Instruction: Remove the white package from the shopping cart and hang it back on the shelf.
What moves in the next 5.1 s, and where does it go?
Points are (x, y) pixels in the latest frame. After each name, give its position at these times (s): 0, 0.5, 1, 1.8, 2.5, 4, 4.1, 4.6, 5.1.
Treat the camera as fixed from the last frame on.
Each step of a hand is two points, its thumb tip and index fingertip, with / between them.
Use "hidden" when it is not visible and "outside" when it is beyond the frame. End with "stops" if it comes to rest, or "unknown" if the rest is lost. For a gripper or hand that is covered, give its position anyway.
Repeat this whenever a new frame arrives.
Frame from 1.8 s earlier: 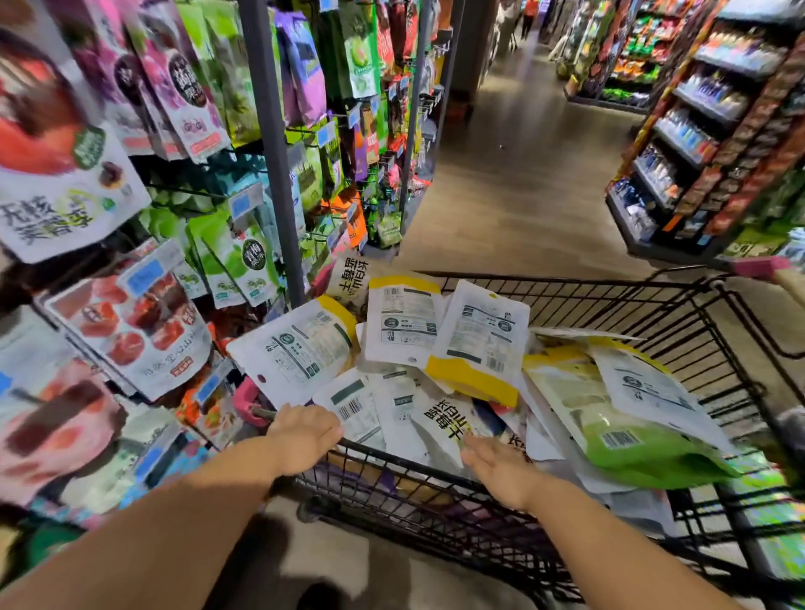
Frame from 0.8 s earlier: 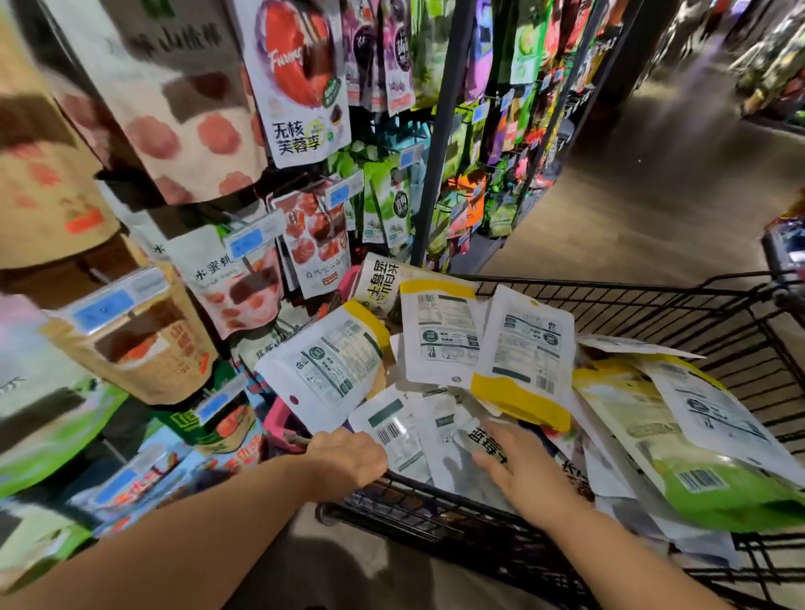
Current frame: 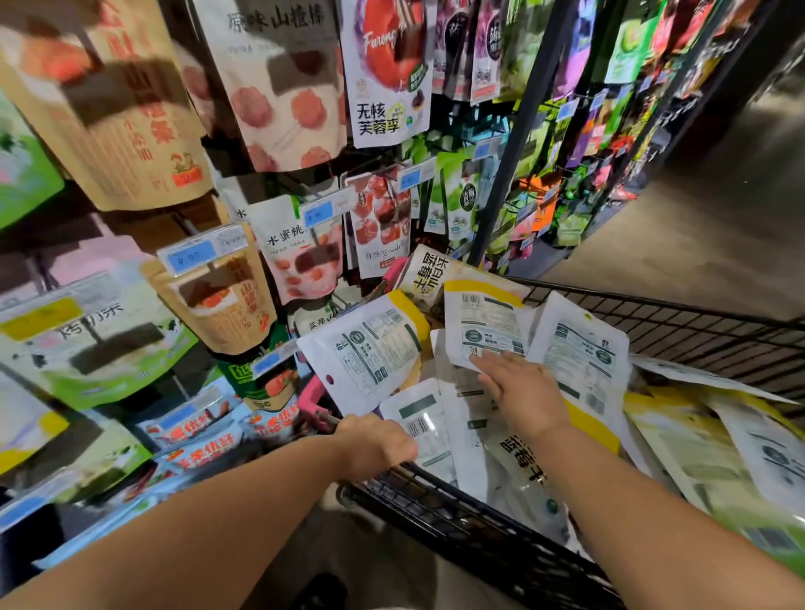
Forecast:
black wire shopping cart: (585, 453) (619, 454) stops
white and yellow milk stick pouch: (484, 327) (466, 334) (477, 369) (404, 359) (392, 375) (399, 368) (400, 363) (356, 332) (146, 352)
white and yellow milk stick pouch: (579, 367) (579, 367) (579, 367) (566, 361) (568, 360) (533, 370) (535, 360) (454, 321) (293, 309)
left hand: (406, 458)/(397, 465) (412, 450)/(403, 459) (440, 422)/(414, 356) (408, 379)/(389, 390) (395, 394)/(377, 401) (405, 385)/(373, 388) (403, 382)/(374, 383) (372, 361)/(372, 351) (231, 394)/(214, 371)
right hand: (478, 372)/(470, 353) (513, 338)/(504, 351) (537, 290)/(553, 320) (522, 364)/(553, 362) (508, 394)/(538, 373) (586, 385)/(587, 399) (588, 371)/(590, 388) (503, 324)/(505, 329) (307, 324)/(295, 297)

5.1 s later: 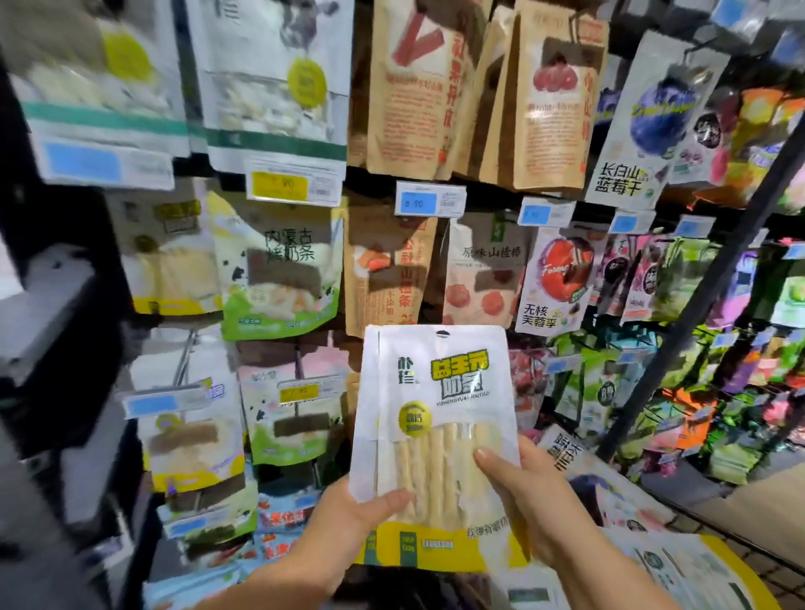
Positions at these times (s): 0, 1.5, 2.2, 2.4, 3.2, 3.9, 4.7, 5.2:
white and yellow milk stick pouch: (365, 440) (125, 323) (109, 304) (108, 302) (119, 287) (34, 224) hidden hidden
white and yellow milk stick pouch: (447, 444) (301, 349) (282, 348) (282, 348) (244, 341) (152, 318) (129, 300) (131, 281)
left hand: (409, 495)/(400, 472) (123, 370)/(127, 363) (98, 350)/(110, 337) (94, 350)/(107, 336) (90, 326)/(114, 349) (162, 369)/(164, 345) (130, 343)/(132, 326) (121, 322)/(91, 321)
right hand: (474, 462)/(469, 438) (304, 372)/(324, 349) (300, 366)/(306, 343) (299, 366)/(307, 342) (251, 359)/(274, 334) (178, 337)/(190, 315) (155, 309)/(168, 295) (163, 309)/(178, 306)

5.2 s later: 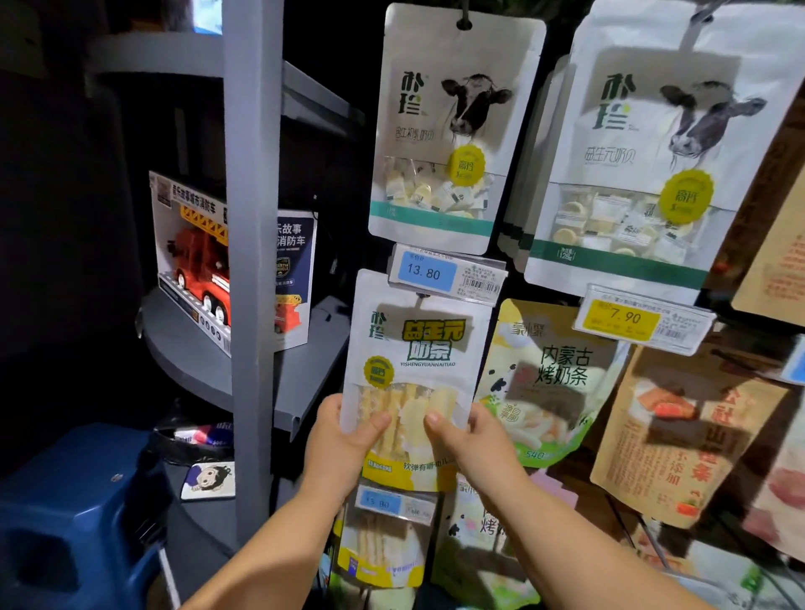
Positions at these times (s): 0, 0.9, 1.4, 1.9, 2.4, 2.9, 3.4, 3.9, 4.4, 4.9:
white and yellow milk stick pouch: (413, 380) (514, 381) stops
left hand: (388, 413)/(362, 401) (663, 595)/(644, 561) outside outside outside outside outside outside outside unknown
right hand: (427, 411)/(438, 409) outside outside outside outside outside outside outside outside unknown

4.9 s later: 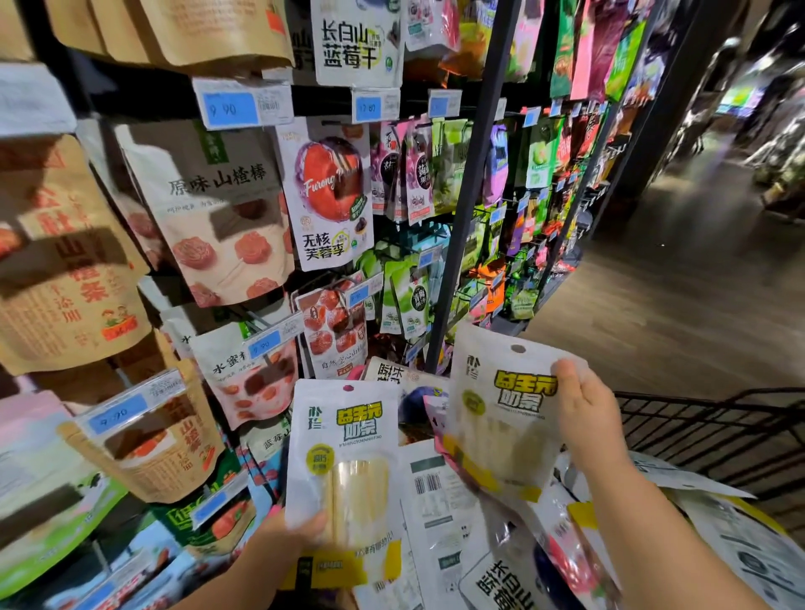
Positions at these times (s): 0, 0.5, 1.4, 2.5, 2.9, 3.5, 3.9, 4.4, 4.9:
white and yellow milk stick pouch: (348, 484) (347, 485) (294, 451) hidden hidden hidden hidden hidden hidden
white and yellow milk stick pouch: (507, 413) (468, 500) (403, 441) outside outside outside outside outside outside
right hand: (560, 357)/(543, 375) (481, 439)/(479, 434) (450, 436)/(441, 440) (37, 410)/(21, 421) outside outside outside outside outside

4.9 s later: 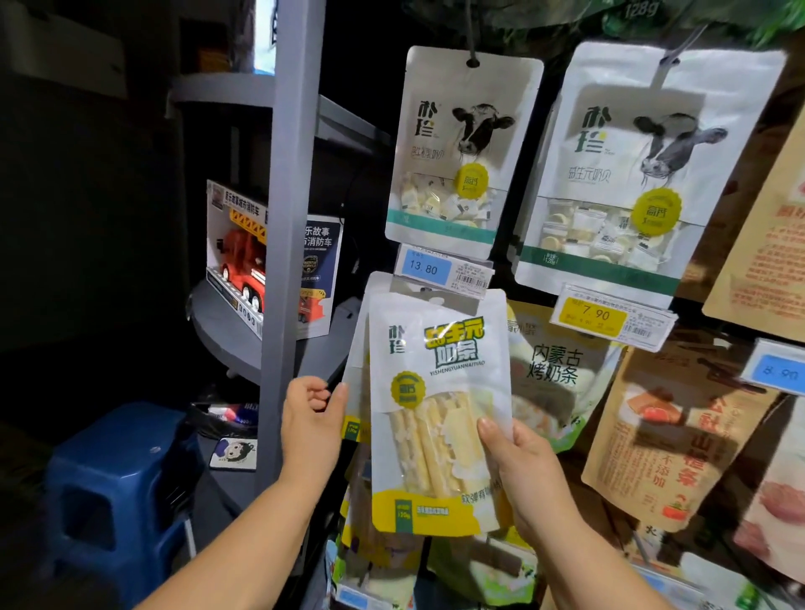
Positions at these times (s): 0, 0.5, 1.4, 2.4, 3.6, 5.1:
white and yellow milk stick pouch: (440, 413) (421, 389) (410, 357) hidden hidden hidden
left hand: (343, 384)/(330, 386) (410, 422)/(395, 397) (387, 399)/(344, 386) outside outside outside
right hand: (481, 424)/(465, 425) (458, 404)/(446, 409) (462, 434)/(463, 433) outside outside outside

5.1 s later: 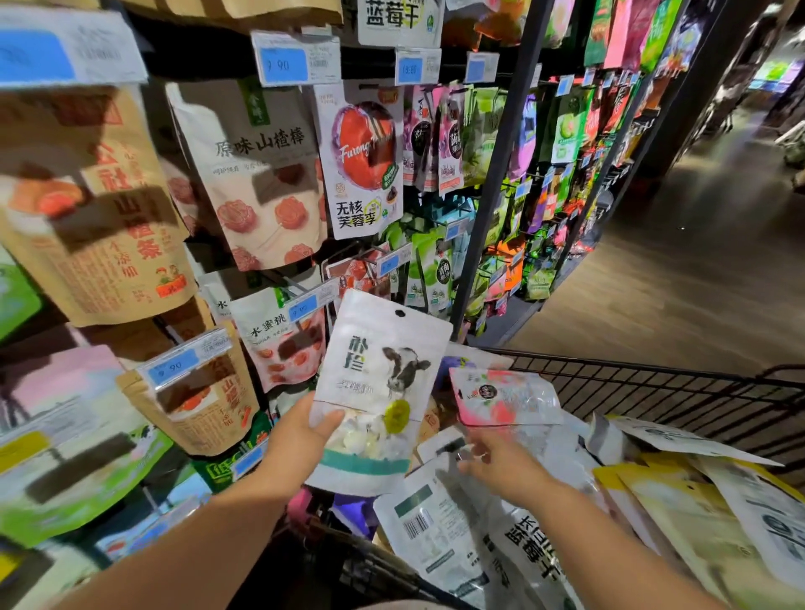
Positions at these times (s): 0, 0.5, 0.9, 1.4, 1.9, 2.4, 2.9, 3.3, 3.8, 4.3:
white and teal cow pouch: (375, 392) (326, 420) (330, 426) (344, 431) (344, 417) (360, 419) (382, 431) (387, 444) (387, 451) (314, 394)
white and teal cow pouch: (430, 531) (430, 531) (430, 531) (448, 540) (462, 414) (506, 418) (486, 428) (461, 453) (454, 449) (425, 371)
left hand: (341, 409)/(339, 393) (299, 444)/(295, 428) (302, 448)/(303, 434) (319, 447)/(316, 434) (324, 426)/(320, 415) (335, 421)/(331, 404) (358, 428)/(356, 412) (374, 435)/(373, 419) (377, 439)/(376, 421) (304, 394)/(304, 380)
right hand: (455, 461)/(462, 440) (415, 489)/(414, 460) (431, 445)/(447, 464) (459, 501)/(466, 487) (473, 372)/(481, 372) (511, 391)/(523, 383) (518, 405)/(509, 415) (470, 448)/(474, 469) (484, 465)/(480, 467) (454, 365)/(454, 374)

